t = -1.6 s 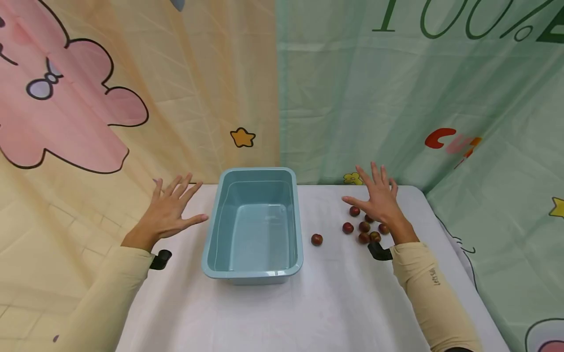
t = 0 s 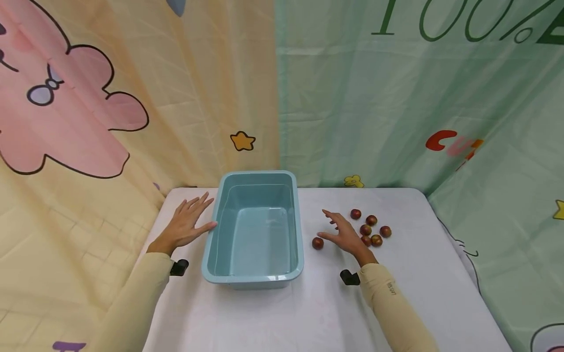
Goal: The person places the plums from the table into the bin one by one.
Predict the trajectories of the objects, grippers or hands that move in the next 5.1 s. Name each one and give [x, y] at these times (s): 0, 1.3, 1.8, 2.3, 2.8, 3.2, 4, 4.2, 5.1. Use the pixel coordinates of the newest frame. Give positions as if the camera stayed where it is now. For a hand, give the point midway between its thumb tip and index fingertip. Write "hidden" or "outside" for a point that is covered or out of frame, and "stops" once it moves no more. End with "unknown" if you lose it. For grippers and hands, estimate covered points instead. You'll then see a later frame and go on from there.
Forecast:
small red plum: [317, 243] [317, 242] [318, 241] [318, 240] [316, 233] [316, 225] [313, 205] [309, 200] [274, 185]
right hand: [318, 222] [314, 243] [315, 242] [315, 240] [312, 233] [313, 224] [309, 203] [305, 199] [272, 186]

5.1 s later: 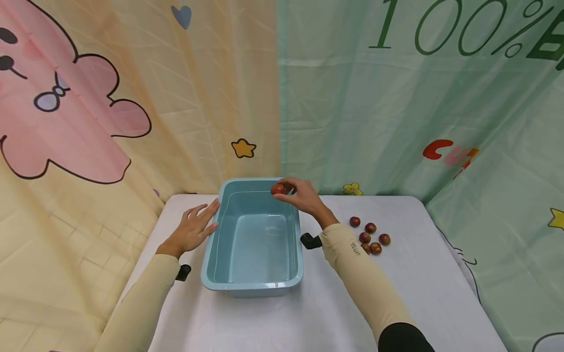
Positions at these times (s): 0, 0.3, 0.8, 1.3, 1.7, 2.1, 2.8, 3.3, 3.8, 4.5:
small red plum: [278, 190] [266, 190] [237, 235] stops
right hand: [273, 192] [262, 192] [262, 192] [279, 191] [293, 193] [311, 200] [329, 213] [338, 219] [343, 229] [345, 237]

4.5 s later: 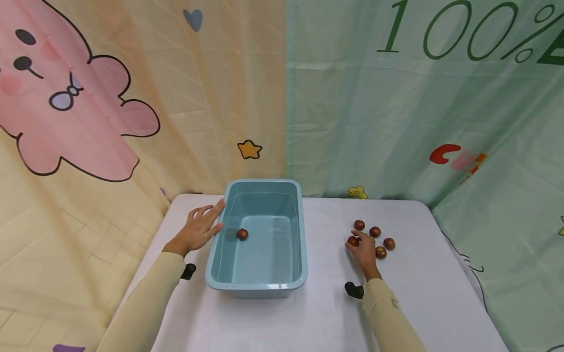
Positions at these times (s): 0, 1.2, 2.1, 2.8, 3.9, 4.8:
small red plum: [352, 242] [350, 242] [345, 231] [339, 214] [311, 191] [284, 188]
right hand: [350, 240] [349, 243] [343, 231] [334, 214] [306, 190] [277, 189]

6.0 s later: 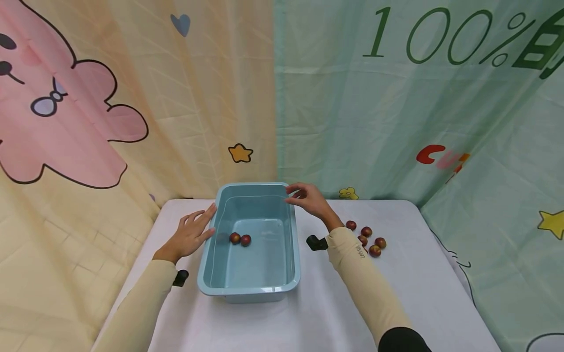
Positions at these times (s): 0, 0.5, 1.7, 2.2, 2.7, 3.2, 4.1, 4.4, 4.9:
small red plum: [362, 253] [362, 253] [362, 253] [362, 253] [362, 253] [362, 253] [356, 249] [353, 249] [348, 247]
right hand: [284, 196] [298, 199] [334, 215] [344, 225] [356, 234] [359, 244] [360, 252] [352, 248] [348, 247]

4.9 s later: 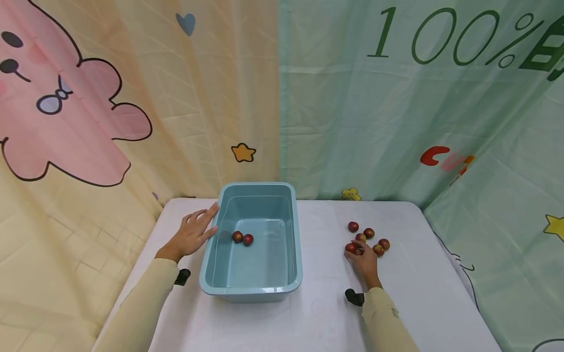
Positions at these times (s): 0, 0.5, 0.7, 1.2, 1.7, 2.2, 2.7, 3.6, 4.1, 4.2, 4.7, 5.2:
small red plum: [350, 248] [350, 248] [349, 248] [346, 246] [337, 239] [331, 231] [324, 224] [312, 208] [295, 199] [292, 198] [276, 195] [267, 198]
right hand: [350, 248] [349, 249] [349, 249] [344, 246] [334, 238] [328, 229] [321, 224] [307, 207] [291, 199] [287, 198] [271, 194] [261, 198]

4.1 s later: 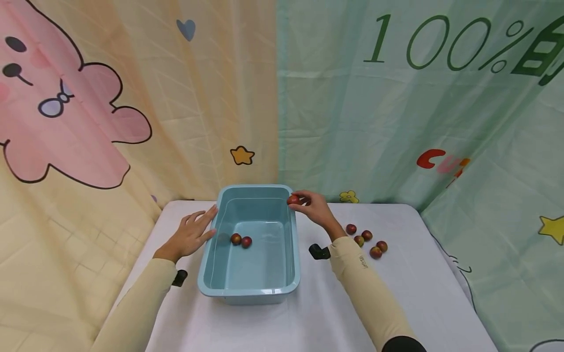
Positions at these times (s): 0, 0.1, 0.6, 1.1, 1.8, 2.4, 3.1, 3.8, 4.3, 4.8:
small red plum: [293, 200] [290, 199] [275, 196] [266, 199] [269, 247] stops
right hand: [289, 201] [285, 200] [270, 196] [260, 200] [265, 201] [275, 202] [299, 203] [320, 207] [335, 212] [346, 220]

